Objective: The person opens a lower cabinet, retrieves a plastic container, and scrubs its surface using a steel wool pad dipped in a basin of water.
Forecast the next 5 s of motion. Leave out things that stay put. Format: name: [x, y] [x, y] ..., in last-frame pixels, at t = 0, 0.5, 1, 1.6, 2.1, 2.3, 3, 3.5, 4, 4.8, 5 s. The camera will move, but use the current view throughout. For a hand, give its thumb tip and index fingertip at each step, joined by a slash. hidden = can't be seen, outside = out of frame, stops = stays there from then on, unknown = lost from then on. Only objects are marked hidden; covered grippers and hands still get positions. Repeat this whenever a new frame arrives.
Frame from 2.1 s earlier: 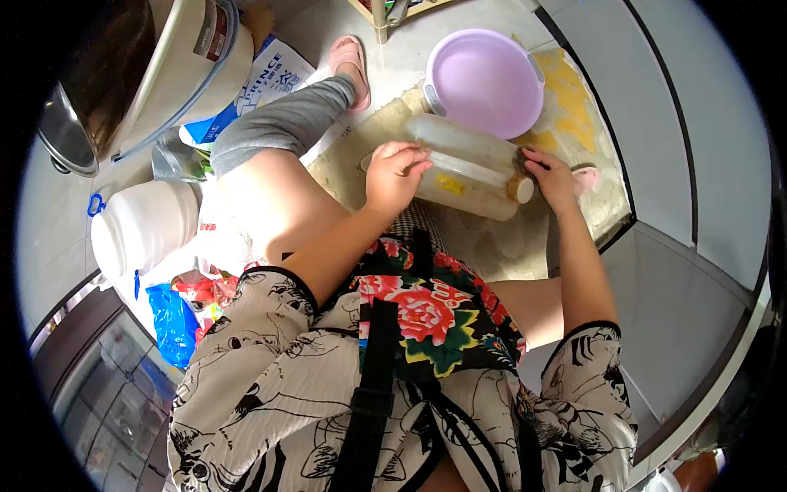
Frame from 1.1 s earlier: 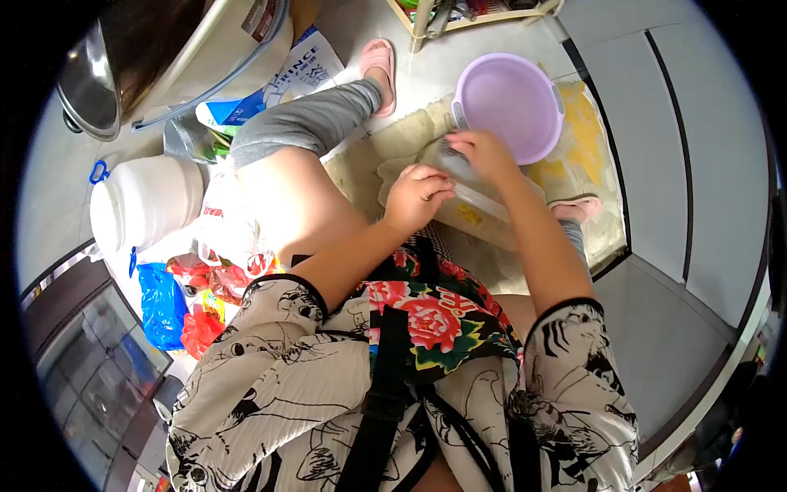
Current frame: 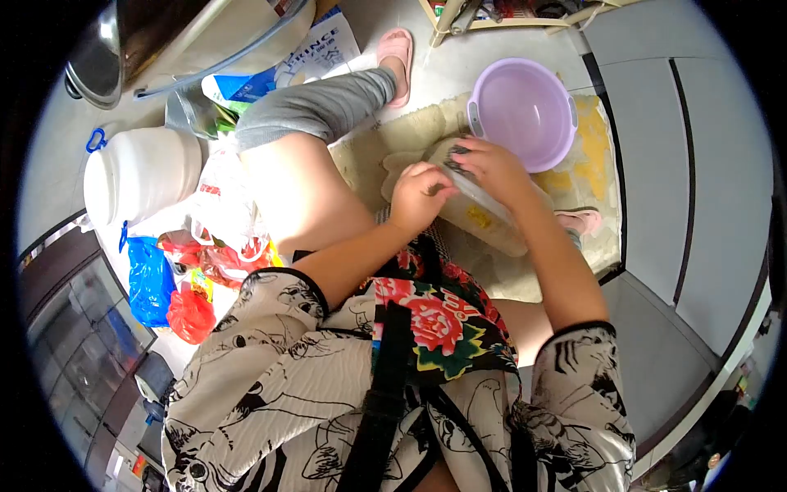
translucent plastic jug with cap: [475, 203] [470, 198] [476, 195] [486, 195] [487, 195] [485, 196] [487, 193] [489, 198] [480, 198] [489, 197] [491, 195]
steel wool pad: [456, 159] [427, 162] [453, 148] [516, 185] [483, 163] [477, 160] [504, 182] [477, 165] [465, 156] [447, 143] [515, 166]
right hand: [466, 159]/[456, 149] [431, 148]/[427, 146] [455, 140]/[447, 134] [525, 202]/[513, 198] [485, 166]/[478, 161] [482, 159]/[474, 153] [513, 191]/[509, 189] [480, 158]/[474, 152] [449, 145]/[440, 143] [455, 146]/[448, 137] [514, 164]/[511, 154]

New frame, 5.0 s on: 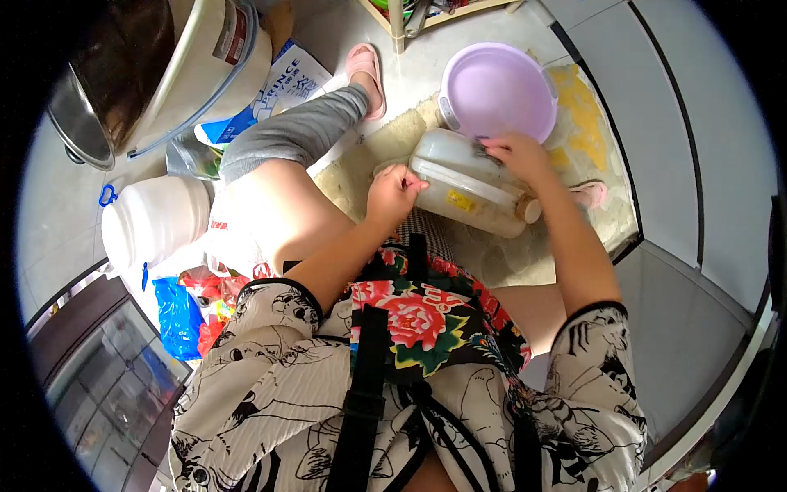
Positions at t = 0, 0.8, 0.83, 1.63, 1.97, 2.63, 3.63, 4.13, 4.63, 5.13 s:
translucent plastic jug with cap: [467, 183] [472, 186] [472, 185] [479, 187] [479, 187] [494, 185] [470, 205] [455, 197] [454, 199] [461, 201]
steel wool pad: [488, 150] [530, 177] [530, 177] [502, 168] [523, 176] [532, 173] [516, 211] [463, 193] [455, 186] [505, 199]
left hand: [426, 181]/[411, 182] [425, 183]/[420, 154] [425, 182]/[420, 153] [464, 148]/[458, 131] [456, 148]/[454, 130] [500, 154]/[496, 139] [469, 252]/[455, 236] stops
right hand: [487, 147]/[482, 139] [532, 179]/[527, 167] [536, 180]/[532, 168] [505, 171]/[501, 161] [525, 182]/[524, 171] [539, 175]/[539, 167] [521, 212]/[520, 203] [468, 194]/[465, 186] [454, 182]/[455, 174] [509, 196]/[508, 193]

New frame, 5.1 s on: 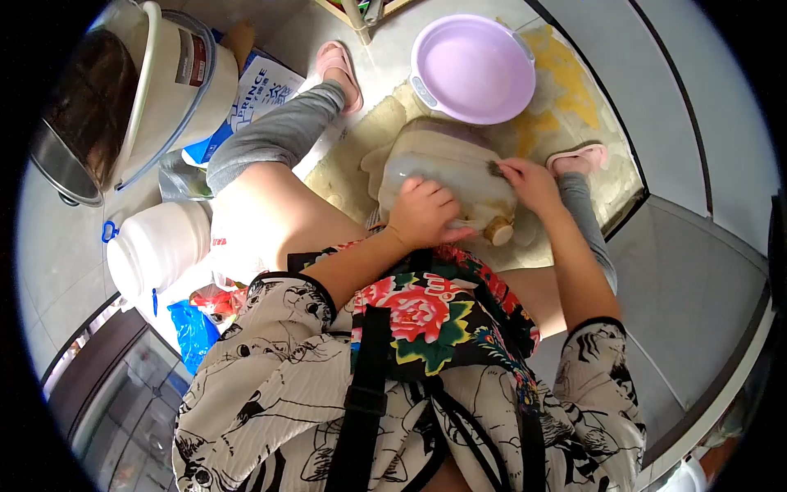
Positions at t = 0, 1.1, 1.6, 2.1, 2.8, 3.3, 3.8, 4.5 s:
translucent plastic jug with cap: [448, 176] [465, 169] [463, 173] [464, 170] [467, 166] [474, 162] stops
steel wool pad: [496, 169] [506, 166] [510, 173] [503, 163] [512, 165] [518, 156] [539, 199] [519, 175]
left hand: [465, 228]/[449, 211] [474, 187]/[454, 175] [473, 198]/[453, 185] [475, 190]/[455, 177] [474, 184]/[454, 172] [481, 168]/[461, 159] [475, 158]/[453, 153] [472, 156]/[454, 153]
right hand: [499, 165]/[498, 162] [511, 172]/[510, 165] [516, 183]/[514, 178] [507, 165]/[505, 159] [514, 171]/[514, 168] [523, 156]/[524, 149] [536, 186]/[537, 180] [527, 170]/[527, 168]

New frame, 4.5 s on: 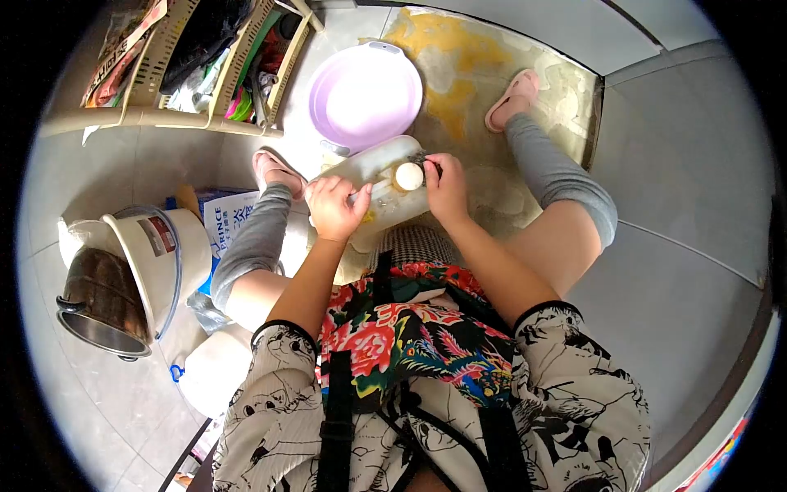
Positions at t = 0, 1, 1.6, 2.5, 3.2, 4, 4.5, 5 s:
steel wool pad: [428, 166] [456, 146] [378, 103] [384, 101] [377, 104] [386, 146] stops
left hand: [369, 183]/[352, 192] [366, 180]/[349, 188] [369, 196]/[350, 193] [364, 190]/[345, 191] [359, 181]/[342, 183] [318, 408]/[320, 412] [247, 228]/[249, 235] [257, 209]/[256, 217]
right hand: [430, 157]/[433, 153] [463, 133]/[454, 135] [378, 99]/[379, 86] [379, 87]/[371, 83] [382, 101]/[375, 93] [391, 144]/[377, 135] stops

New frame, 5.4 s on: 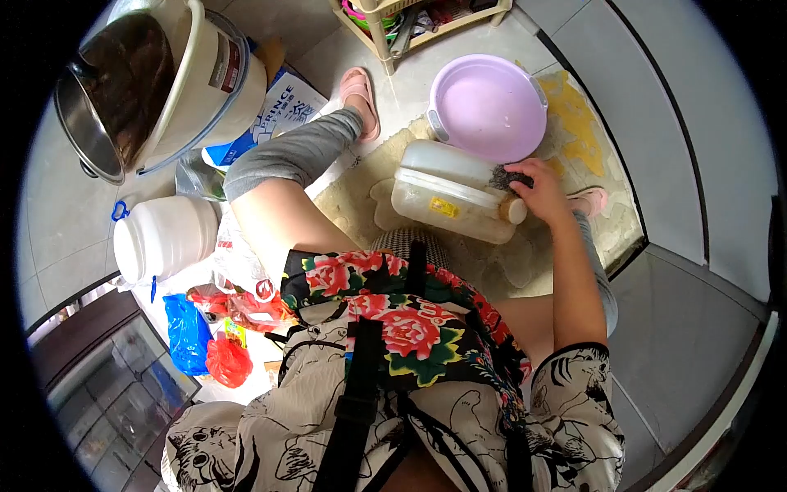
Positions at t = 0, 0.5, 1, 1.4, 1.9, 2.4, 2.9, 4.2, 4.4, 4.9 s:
translucent plastic jug with cap: [455, 192] [455, 192] [455, 192] [455, 199] [453, 199] [457, 209] [449, 219] [461, 193] [464, 196] [455, 208]
steel wool pad: [507, 178] [505, 177] [486, 179] [455, 176] [432, 165] [404, 165] [393, 182] [482, 181] [510, 181] [520, 221]
left hand: [375, 132]/[365, 137] [377, 132]/[366, 136] [276, 230]/[279, 217] [434, 154]/[421, 127] [423, 163]/[413, 131] [428, 172]/[391, 159] [427, 191]/[389, 171] [422, 165]/[402, 151] [443, 162]/[433, 135] [472, 239]/[454, 221]
right hand: [513, 185]/[508, 167] [512, 176]/[507, 159] [493, 179]/[485, 171] [462, 173]/[457, 167] [440, 167]/[435, 163] [413, 160]/[407, 155] [395, 176]/[388, 169] [489, 185]/[483, 183] [514, 180]/[510, 171] [521, 222]/[525, 207]

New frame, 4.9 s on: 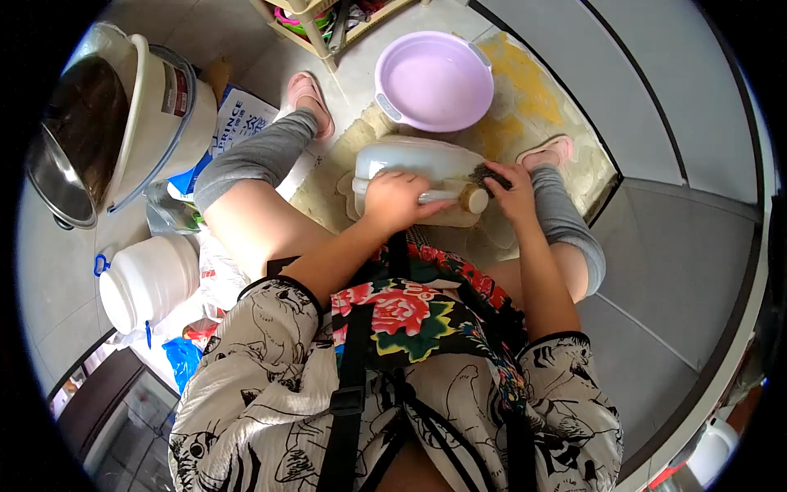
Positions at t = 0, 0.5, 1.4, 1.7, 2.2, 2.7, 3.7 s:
steel wool pad: [487, 176] [463, 192] [471, 197] [490, 186] [481, 174] [492, 177] hidden
left hand: [442, 202]/[421, 189] [437, 223]/[420, 209] [437, 228]/[419, 216] [436, 229]/[419, 217] [436, 231]/[415, 219] [441, 198]/[420, 184] [443, 179]/[419, 166]
right hand: [488, 177]/[488, 161] [472, 193]/[465, 183] [480, 199]/[473, 192] [488, 192]/[488, 174] [486, 169]/[478, 165] [490, 175]/[493, 163] [471, 157]/[469, 151]

